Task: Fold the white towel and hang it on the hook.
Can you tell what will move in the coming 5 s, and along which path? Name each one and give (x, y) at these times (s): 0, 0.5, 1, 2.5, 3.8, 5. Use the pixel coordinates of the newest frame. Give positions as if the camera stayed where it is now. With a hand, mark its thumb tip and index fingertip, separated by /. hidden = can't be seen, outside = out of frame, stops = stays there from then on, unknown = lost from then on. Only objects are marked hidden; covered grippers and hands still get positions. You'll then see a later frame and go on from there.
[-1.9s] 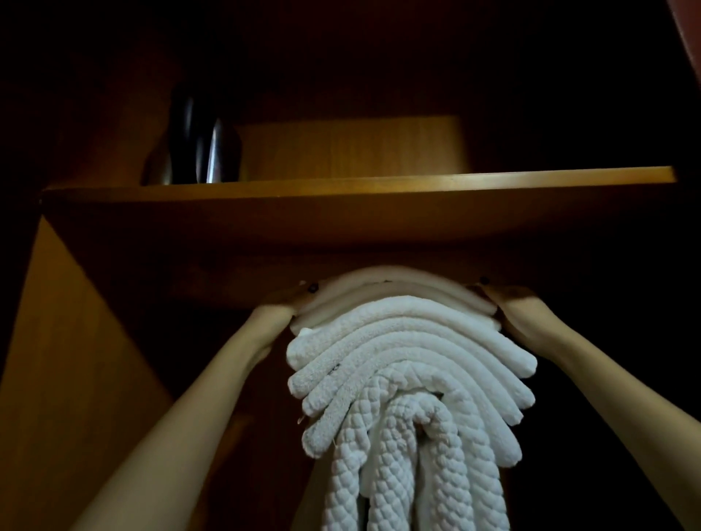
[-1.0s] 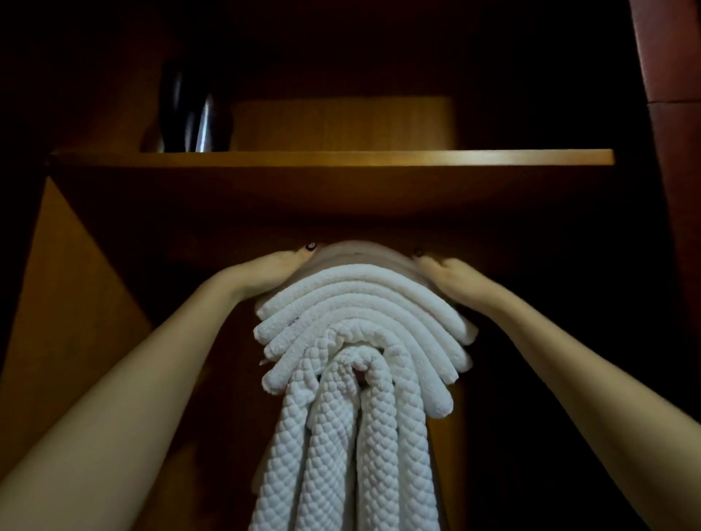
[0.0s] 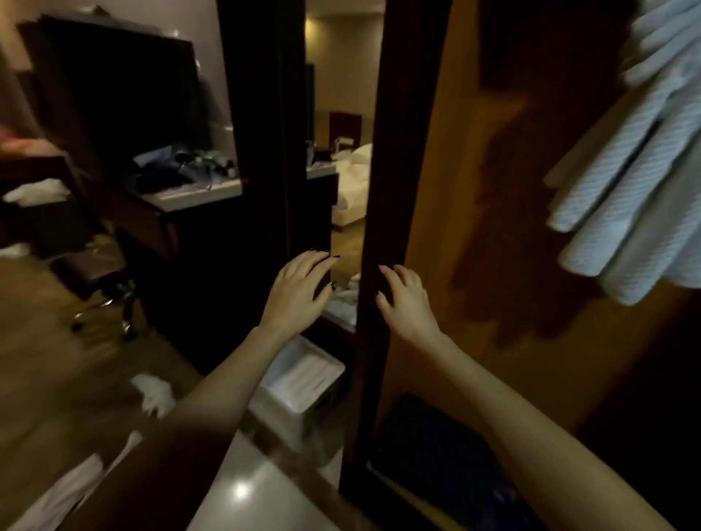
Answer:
white towel with red flower emblem: (154, 394) (154, 394) (154, 394) (147, 386) (115, 302) (195, 353)
left hand: (330, 283)/(332, 255) (179, 415)/(178, 390) (111, 383)/(109, 368) (139, 404)/(136, 404) (103, 299)/(109, 295) (219, 324)/(214, 321)
right hand: (379, 291)/(383, 263) (241, 393)/(244, 369) (172, 365)/(177, 353) (158, 394)/(163, 389) (139, 294)/(134, 296) (253, 331)/(241, 330)

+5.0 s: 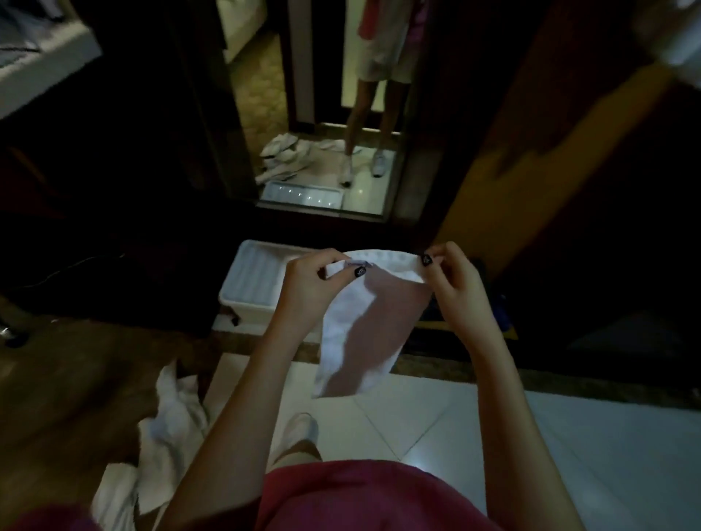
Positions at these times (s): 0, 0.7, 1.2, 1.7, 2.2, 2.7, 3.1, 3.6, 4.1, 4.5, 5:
white towel with red flower emblem: (367, 317) (517, 319) (606, 353) outside outside outside outside outside outside outside outside
left hand: (359, 267)/(361, 267) (496, 272)/(502, 273) (594, 291)/(596, 288) outside outside outside outside outside outside outside outside
right hand: (425, 257)/(417, 262) (564, 327)/(574, 340) (681, 361)/outside outside outside outside outside outside outside outside outside

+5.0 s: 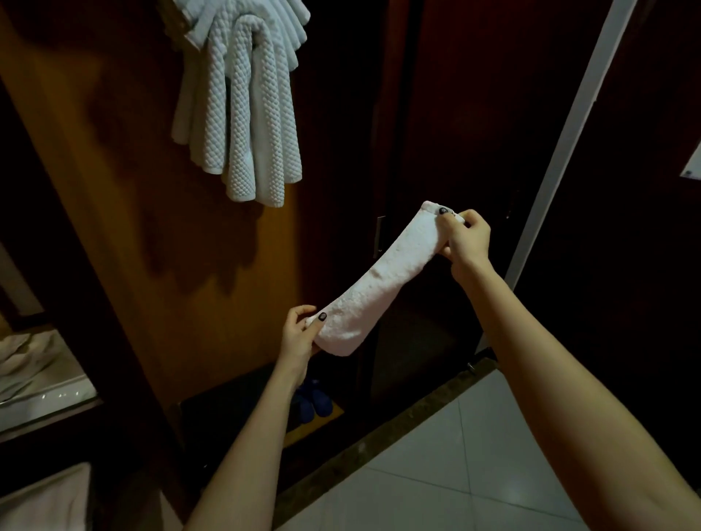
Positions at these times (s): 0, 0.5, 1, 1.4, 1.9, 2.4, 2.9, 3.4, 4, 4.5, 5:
white towel with red flower emblem: (383, 280) (396, 271) (395, 266) (390, 263) (377, 277) (367, 289) (362, 313) (356, 295) (354, 225) (327, 150) (276, 65)
left hand: (324, 314)/(319, 311) (338, 318)/(338, 318) (338, 316)/(337, 320) (329, 313)/(335, 307) (314, 305)/(318, 303) (295, 295)/(293, 293) (287, 295)/(288, 294) (278, 277)/(280, 281) (279, 208)/(273, 186) (242, 140)/(252, 120) (199, 44)/(201, 29)
right hand: (443, 220)/(451, 226) (454, 209)/(463, 216) (454, 206)/(462, 213) (449, 204)/(458, 213) (439, 226)/(444, 236) (437, 261)/(447, 247) (423, 296)/(417, 293) (429, 275)/(428, 282) (433, 211)/(436, 184) (407, 136)/(394, 126) (348, 80)/(338, 59)

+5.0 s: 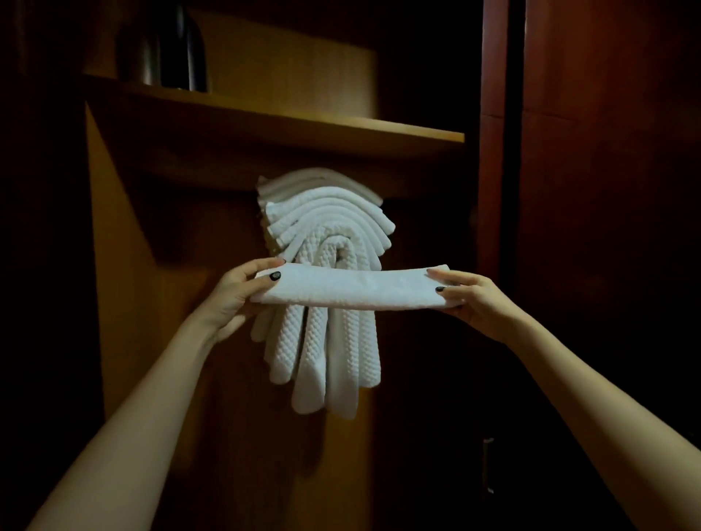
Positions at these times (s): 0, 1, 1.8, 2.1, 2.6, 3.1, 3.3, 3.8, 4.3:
white towel with red flower emblem: (355, 289) (332, 177) (333, 184) (337, 185) (332, 186) (338, 188) (338, 188) hidden hidden
left hand: (278, 278)/(283, 264) (270, 175)/(269, 172) (317, 181)/(320, 173) (329, 178)/(334, 176) (319, 187)/(318, 177) (232, 267)/(230, 239) (129, 422)/(127, 378) unknown
right hand: (437, 296)/(425, 275) (385, 186)/(379, 182) (343, 188)/(335, 175) (343, 185)/(333, 178) (341, 190)/(337, 178) (272, 278)/(270, 247) (200, 410)/(196, 370) outside unknown

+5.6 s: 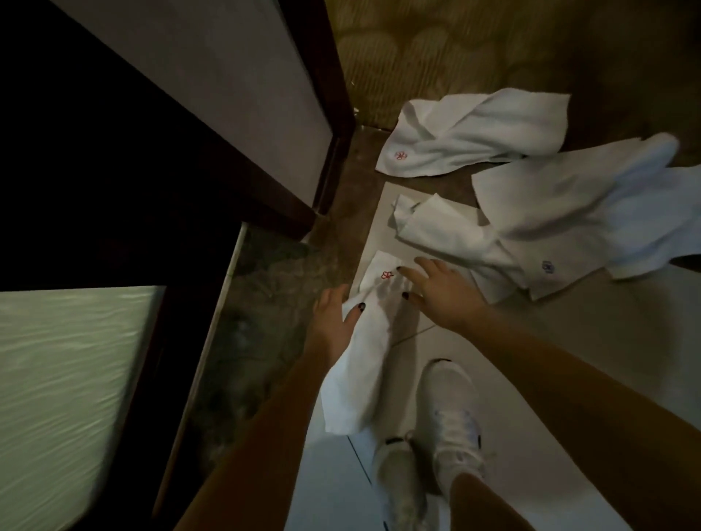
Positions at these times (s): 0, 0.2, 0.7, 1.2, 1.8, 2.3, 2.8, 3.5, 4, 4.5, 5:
white towel with red flower emblem: (364, 345) (362, 346) (380, 328) hidden hidden hidden hidden hidden hidden hidden hidden
left hand: (364, 305)/(347, 287) (370, 308)/(363, 292) (368, 305)/(366, 320) unknown
right hand: (403, 291)/(400, 262) (392, 289)/(386, 270) (424, 287)/(425, 285) unknown

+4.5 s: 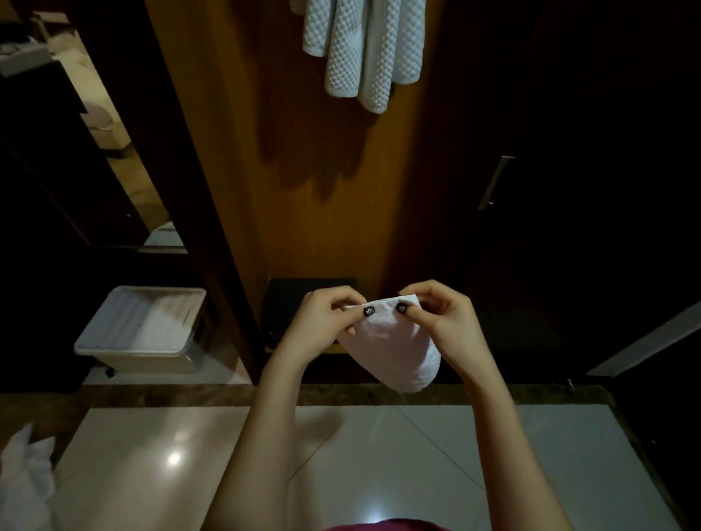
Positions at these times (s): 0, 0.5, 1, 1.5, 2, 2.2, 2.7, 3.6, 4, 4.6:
white towel with red flower emblem: (392, 345) (428, 321) (449, 334) (425, 323) (437, 307) (435, 304) (443, 260) (416, 259) (425, 254) (465, 205)
left hand: (367, 306)/(371, 309) (415, 300)/(398, 298) (426, 294)/(412, 300) (424, 279)/(407, 286) (418, 265)/(429, 243) (421, 256)/(437, 245) (432, 192)/(440, 172) (368, 194)/(348, 169) (360, 205)/(344, 181) (372, 178)/(382, 162)
right hand: (400, 304)/(397, 294) (437, 290)/(438, 284) (450, 277)/(448, 269) (432, 276)/(429, 278) (448, 251)/(448, 252) (457, 244)/(448, 258) (446, 265)/(443, 278) (469, 294)/(470, 315) (491, 280)/(499, 298) (554, 219)/(549, 208)

